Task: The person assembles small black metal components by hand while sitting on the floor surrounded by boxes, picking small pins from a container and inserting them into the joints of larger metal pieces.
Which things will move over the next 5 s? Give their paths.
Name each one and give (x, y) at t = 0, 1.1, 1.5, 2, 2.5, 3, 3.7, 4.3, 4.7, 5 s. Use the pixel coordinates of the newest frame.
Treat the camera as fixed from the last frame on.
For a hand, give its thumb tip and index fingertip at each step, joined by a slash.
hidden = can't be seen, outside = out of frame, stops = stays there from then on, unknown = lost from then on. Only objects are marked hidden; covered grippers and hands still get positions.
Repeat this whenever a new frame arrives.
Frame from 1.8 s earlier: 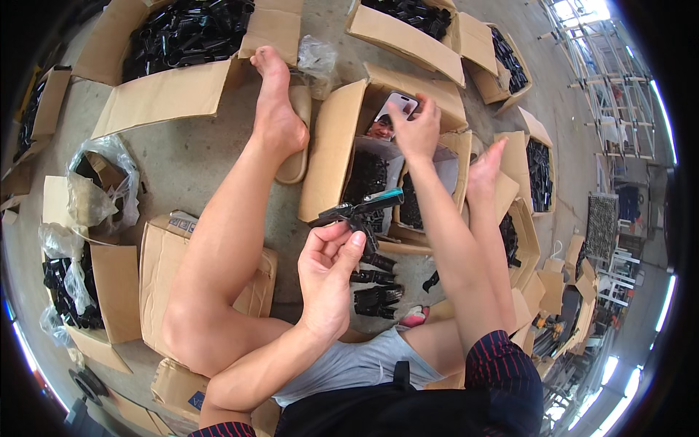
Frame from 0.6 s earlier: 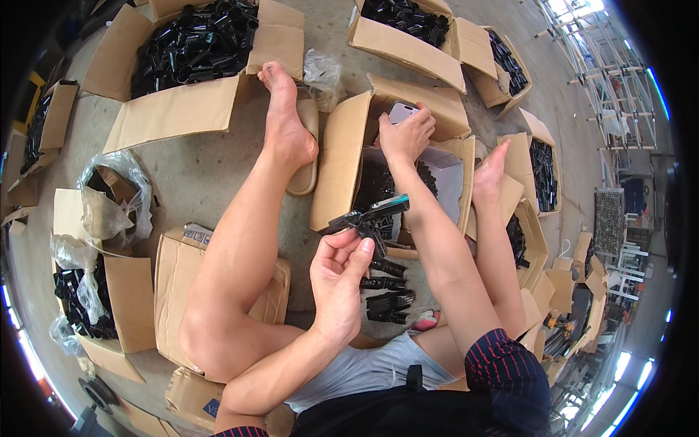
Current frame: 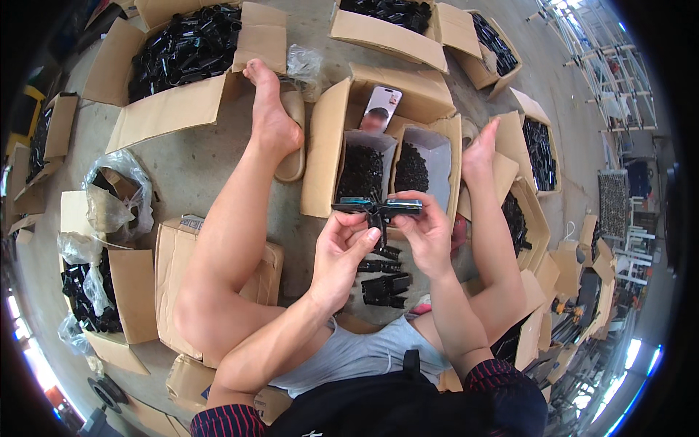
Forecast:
black metal multi-way joint: (377, 210) (375, 229) (397, 237) (342, 211) (359, 225) (382, 254) (375, 250) (370, 251) (371, 252) (370, 245)
black metal half-tube clamp piece: hidden hidden hidden (372, 266) (367, 264) (401, 225) (382, 242) (376, 241) (377, 243) (370, 233)
left hand: (374, 230)/(364, 221) (369, 250)/(362, 239) (394, 253)/(386, 216) (357, 221)/(352, 191) (366, 233)/(365, 207) (386, 250)/(389, 233) (372, 243)/(376, 233) (372, 242)/(374, 228) (375, 246)/(374, 229) (372, 243)/(369, 216)
right hand: (395, 217)/(401, 193) (384, 244)/(385, 235) (411, 249)/(411, 237) (383, 265)/(385, 253) (382, 269)/(384, 262) (407, 256)/(413, 231) (387, 264)/(399, 233) (375, 273)/(391, 235) (373, 276)/(391, 237) (394, 253)/(408, 222)

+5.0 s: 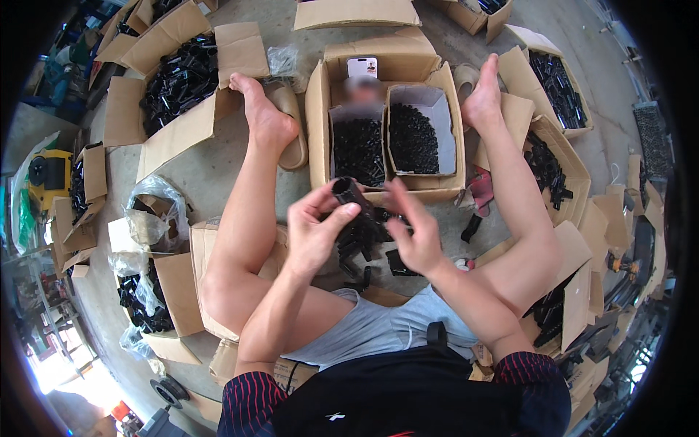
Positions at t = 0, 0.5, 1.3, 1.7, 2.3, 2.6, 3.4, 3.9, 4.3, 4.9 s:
black metal multi-way joint: (356, 210) (310, 187) (327, 194) (333, 186) (325, 197) (364, 194) (355, 202) (362, 204) (355, 198) (368, 197)
black metal half-tube clamp piece: (355, 199) (318, 178) (325, 179) (335, 174) (357, 182) (366, 185) (355, 192) (360, 193) (350, 188) (367, 184)
left hand: (356, 207)/(352, 182) (326, 194)/(310, 168) (324, 183)/(331, 171) (332, 180)/(339, 170) (339, 189)/(326, 183) (344, 186)/(357, 187) (344, 193)/(362, 195) (354, 200)/(367, 194) (348, 200)/(356, 189) (360, 201)/(353, 183)
right hand: (388, 216)/(395, 181) (373, 153)/(375, 153) (359, 181)/(365, 177) (354, 184)/(358, 180) (336, 202)/(345, 188) (371, 193)/(366, 183) (399, 130)/(397, 122) (405, 137)/(401, 130) (393, 146)/(390, 139) (382, 192)/(382, 188)

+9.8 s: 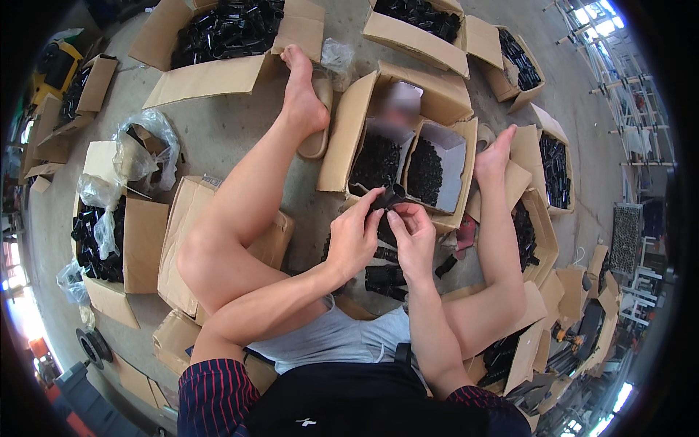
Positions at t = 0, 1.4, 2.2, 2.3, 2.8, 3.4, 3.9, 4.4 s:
black metal multi-way joint: (388, 203) (378, 212) (404, 223) (405, 224) (403, 218) (388, 201) (300, 154) (334, 172)
black metal half-tube clamp piece: (394, 196) (378, 199) (408, 206) (409, 207) (408, 200) (403, 195) (314, 141) (351, 162)
left hand: (378, 211)/(379, 188) (376, 212)/(372, 194) (394, 254)/(399, 232) (392, 253)/(398, 232) (390, 246)/(392, 220) (369, 222)/(370, 193) (280, 183)/(278, 139) (312, 201)/(311, 154)
right hand: (394, 209)/(395, 206) (386, 225)/(389, 212) (423, 231)/(425, 213) (420, 231)/(426, 211) (427, 223)/(420, 216) (434, 211)/(427, 205) (370, 168)/(368, 161) (394, 158)/(394, 149)

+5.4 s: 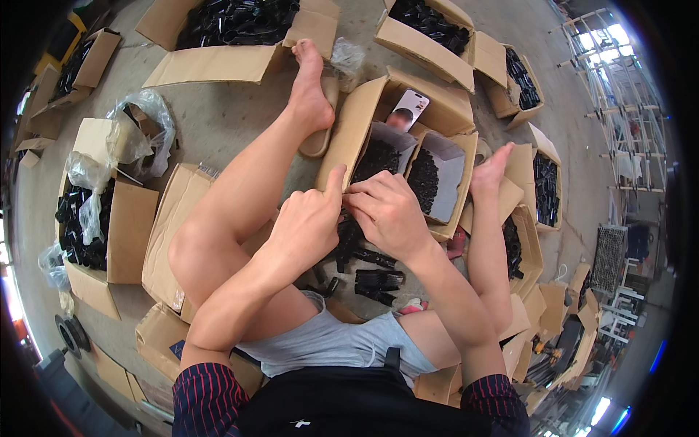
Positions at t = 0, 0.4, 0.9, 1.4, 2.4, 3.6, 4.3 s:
black metal multi-way joint: (346, 210) (371, 176) (376, 171) (373, 171) (379, 172) (379, 174) (375, 176)
black metal half-tube clamp piece: (364, 164) (367, 164) (369, 151) (363, 152) (369, 150) (370, 152) (365, 155)
left hand: (332, 217)/(336, 170) (360, 191)/(366, 178) (366, 190)/(378, 190) (368, 193)/(377, 187) (376, 201)/(378, 184) (374, 202)/(374, 181) (372, 202)/(372, 187)
right hand: (354, 209)/(350, 201) (453, 166)/(450, 161) (414, 168)/(415, 163) (410, 182)/(409, 174) (393, 190)/(390, 186) (388, 191)/(386, 188) (384, 193)/(381, 191)

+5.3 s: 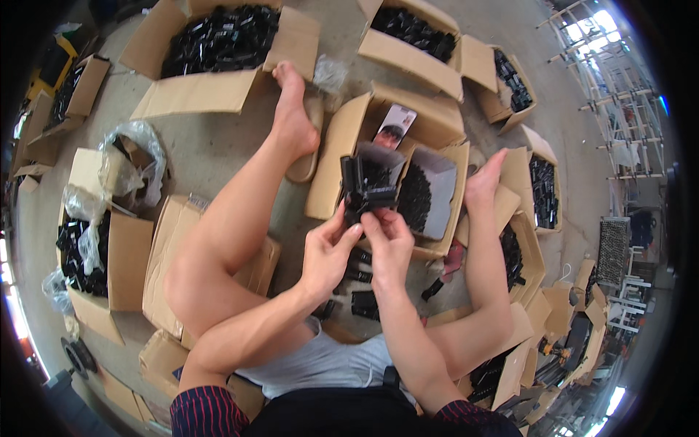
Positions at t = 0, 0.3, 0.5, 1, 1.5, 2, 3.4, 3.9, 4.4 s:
black metal multi-way joint: (359, 196) (356, 199) (360, 202) (354, 212) (355, 220) (428, 224) hidden hidden hidden
black metal half-tube clamp piece: (349, 175) (346, 180) (350, 181) (345, 191) hidden hidden hidden hidden hidden
left hand: (358, 226)/(358, 206) (358, 230)/(358, 212) (360, 232)/(362, 215) (354, 239)/(359, 226) (355, 251)/(362, 239) (420, 249)/(423, 239) (318, 249)/(313, 244) (313, 282)/(309, 269) (311, 280)/(309, 268)
right hand: (367, 215)/(370, 210) (367, 217)/(364, 213) (371, 219)/(368, 212) (365, 231)/(363, 222) (368, 243)/(364, 237) (433, 246)/(421, 247) (504, 387)/(499, 380) (357, 291)/(357, 288) (344, 295)/(346, 287)

